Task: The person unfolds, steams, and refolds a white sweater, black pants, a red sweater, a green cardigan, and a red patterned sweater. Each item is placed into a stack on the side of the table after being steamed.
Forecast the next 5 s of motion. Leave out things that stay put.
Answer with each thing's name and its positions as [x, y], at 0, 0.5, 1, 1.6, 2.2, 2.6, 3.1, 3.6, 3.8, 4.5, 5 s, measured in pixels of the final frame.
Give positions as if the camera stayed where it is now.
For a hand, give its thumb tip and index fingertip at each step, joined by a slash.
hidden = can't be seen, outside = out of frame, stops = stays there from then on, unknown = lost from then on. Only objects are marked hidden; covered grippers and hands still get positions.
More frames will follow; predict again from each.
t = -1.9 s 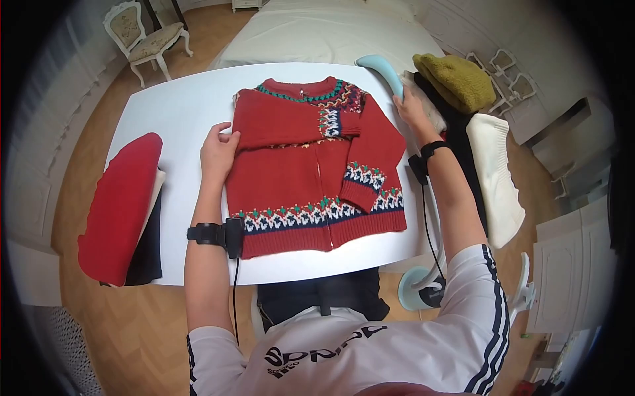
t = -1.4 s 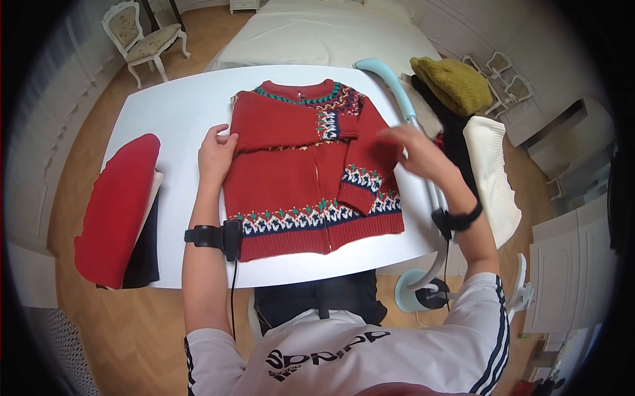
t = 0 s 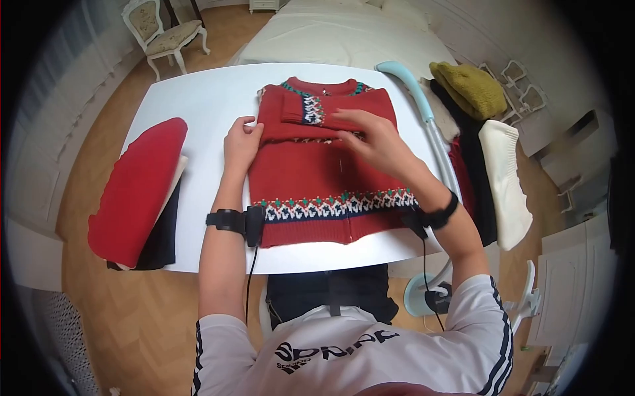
red patterned sweater: [327, 158] [333, 159] [341, 188] [333, 157] [282, 98] [249, 87] [207, 85] [185, 90] [176, 92] [180, 97] [180, 97]
left hand: [261, 125]/[253, 120] [318, 248]/[304, 204] [270, 272]/[293, 248] [352, 213]/[368, 176] [274, 108]/[277, 99] [288, 107]/[273, 94] [225, 107]/[218, 90] [202, 117]/[191, 100] [195, 122]/[184, 107] [314, 142]/[312, 134] [334, 173]/[325, 167]
right hand: [345, 138]/[341, 115] [417, 227]/[405, 199] [438, 230]/[440, 217] [408, 199]/[406, 185] [407, 201]/[402, 194] [407, 202]/[402, 196] [407, 203]/[401, 197] [407, 203]/[401, 198] [407, 203]/[402, 198] [419, 207]/[417, 198] [516, 213]/[530, 217]

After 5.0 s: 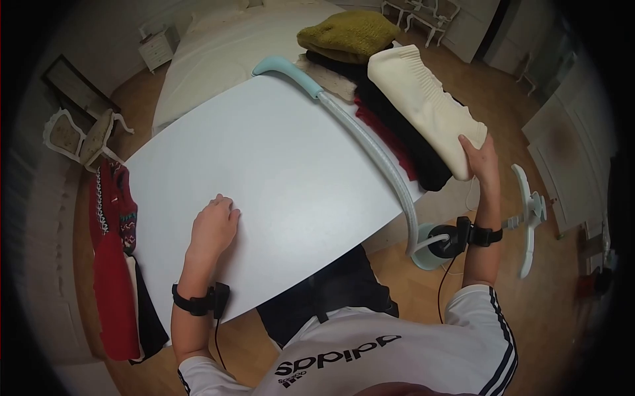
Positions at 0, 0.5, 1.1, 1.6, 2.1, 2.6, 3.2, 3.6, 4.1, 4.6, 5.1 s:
light blue steamer wand: [291, 70] [291, 70] [291, 70] [291, 70] [291, 70] [291, 70] [281, 66] [258, 59] [282, 158] [270, 164] [332, 200]
white sweater with black lettering: [427, 107] [445, 76] [262, 193] [245, 186] [258, 217] [263, 215] stops
left hand: [236, 211]/[228, 208] [237, 214]/[228, 206] [190, 218]/[193, 208] [185, 232]/[185, 226] [201, 273]/[205, 274] [215, 227]/[215, 205] [213, 201]/[210, 190] [200, 207]/[199, 196] [200, 203]/[194, 199] stops
right hand: [461, 135]/[482, 128] [482, 66]/[460, 60] [282, 142]/[281, 137] [295, 153]/[294, 146] [338, 199]/[330, 205] [292, 189]/[277, 176] [305, 95]/[312, 84] [302, 88]/[308, 74] [354, 164]/[335, 137] [360, 179]/[343, 150] [414, 202]/[396, 175]

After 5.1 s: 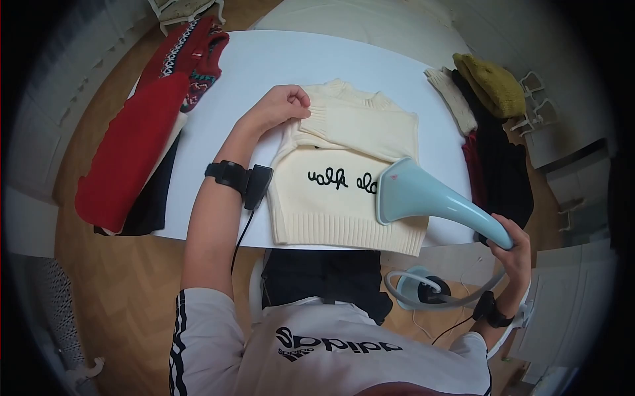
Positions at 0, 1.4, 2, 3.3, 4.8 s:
light blue steamer wand: [437, 199] [431, 75] [419, 57] [421, 67] [421, 67]
white sweater with black lettering: [349, 166] [360, 160] [361, 160] [414, 174] [218, 64]
left hand: [308, 116]/[306, 108] [307, 117]/[312, 97] [307, 117]/[312, 97] [284, 218]/[297, 198] [142, 78]/[166, 61]
right hand: [488, 243]/[492, 215] [460, 133]/[465, 118] [425, 87]/[435, 81] [449, 210]/[440, 204] [380, 76]/[360, 67]

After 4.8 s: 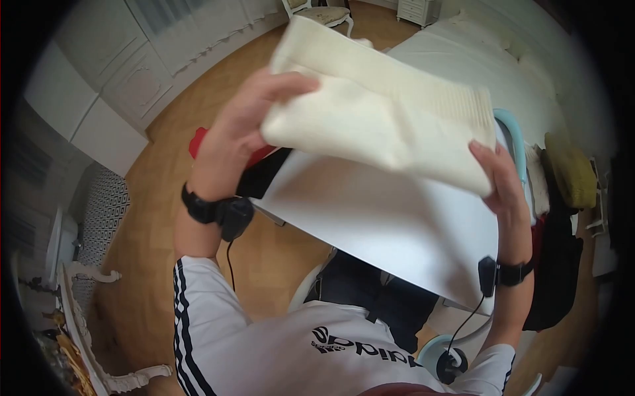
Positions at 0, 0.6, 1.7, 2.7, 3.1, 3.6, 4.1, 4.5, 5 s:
light blue steamer wand: [514, 132] [514, 132] [514, 132] [514, 132] [514, 132] [514, 132] [514, 132] [514, 132] [531, 147]
white sweater with black lettering: [382, 114] [245, 123] [263, 130] stops
black pants: [556, 267] [556, 267] [561, 275] [513, 194] [465, 179] [466, 192] [451, 204] stops
left hand: [313, 88]/[327, 80] [193, 150]/[173, 142] [445, 168]/[447, 171] [456, 172]/[458, 189] [440, 141]/[453, 158] [423, 179]/[437, 156] [371, 134]/[387, 116] [426, 223]/[432, 184] [414, 231]/[429, 186]
right hand: [474, 144]/[462, 132] [314, 99]/[320, 81] [548, 277]/[559, 276] [522, 182]/[533, 162] [476, 216]/[481, 188] [435, 209]/[455, 196] [532, 234]/[523, 228] [540, 212]/[538, 225] [525, 173]/[537, 177]

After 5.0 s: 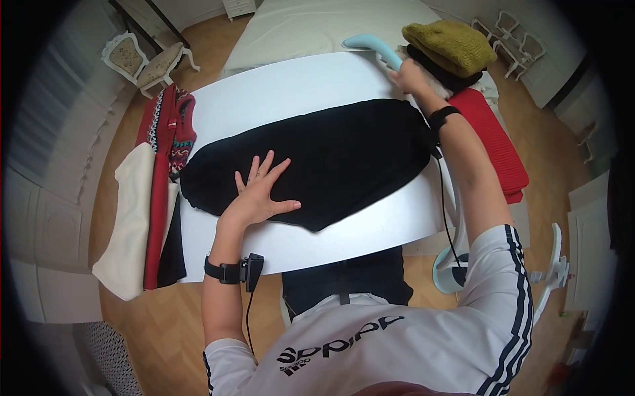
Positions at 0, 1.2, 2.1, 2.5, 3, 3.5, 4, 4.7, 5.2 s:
light blue steamer wand: [380, 47] [411, 99] [344, 144] [424, 125] [445, 126] [368, 40] [378, 50] [384, 56] [384, 56]
left hand: [299, 210]/[287, 161] [302, 210]/[276, 155] [213, 183]/[205, 173] [223, 186]/[214, 171] [225, 188]/[219, 172] [224, 190]/[220, 173] [225, 190]/[222, 173] [274, 167]/[266, 128] [271, 154]/[262, 119]
right hand: [388, 74]/[405, 68] [485, 159]/[479, 136] [421, 175]/[409, 147] [490, 180]/[489, 153] [505, 189]/[504, 163] [388, 74]/[395, 66] [388, 79]/[400, 71] [375, 130]/[386, 100] [379, 111]/[394, 90]

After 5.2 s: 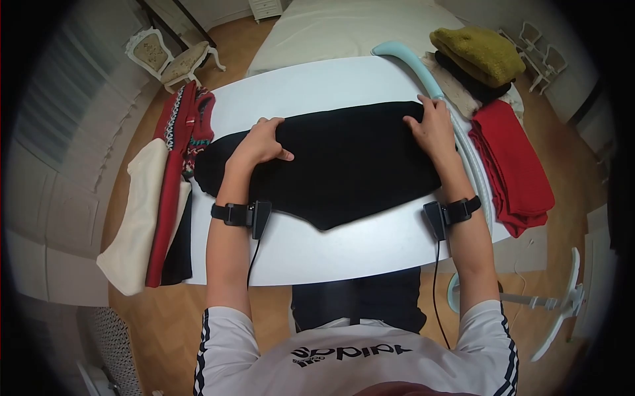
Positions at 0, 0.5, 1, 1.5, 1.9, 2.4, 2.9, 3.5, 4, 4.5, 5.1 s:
black pants: [329, 163] [338, 162] [338, 174] [336, 180] [343, 171] [340, 170] [340, 173] [337, 172] [334, 169] [346, 175] [346, 178]
left hand: [290, 159]/[282, 121] [318, 148]/[323, 119] [352, 143]/[340, 139] [354, 151]/[347, 145] [342, 150]/[349, 131] [350, 150]/[343, 142] [345, 144]/[344, 140] [344, 139]/[346, 137] [345, 139]/[346, 132] [341, 152]/[341, 138] [342, 150]/[346, 136]
right hand: [406, 119]/[423, 97] [406, 113]/[418, 92] [370, 146]/[364, 125] [355, 159]/[360, 140] [381, 132]/[379, 129] [364, 145]/[364, 138] [365, 140]/[367, 141] [364, 135]/[364, 142] [359, 141]/[361, 139] [367, 150]/[368, 140] [368, 153]/[369, 140]

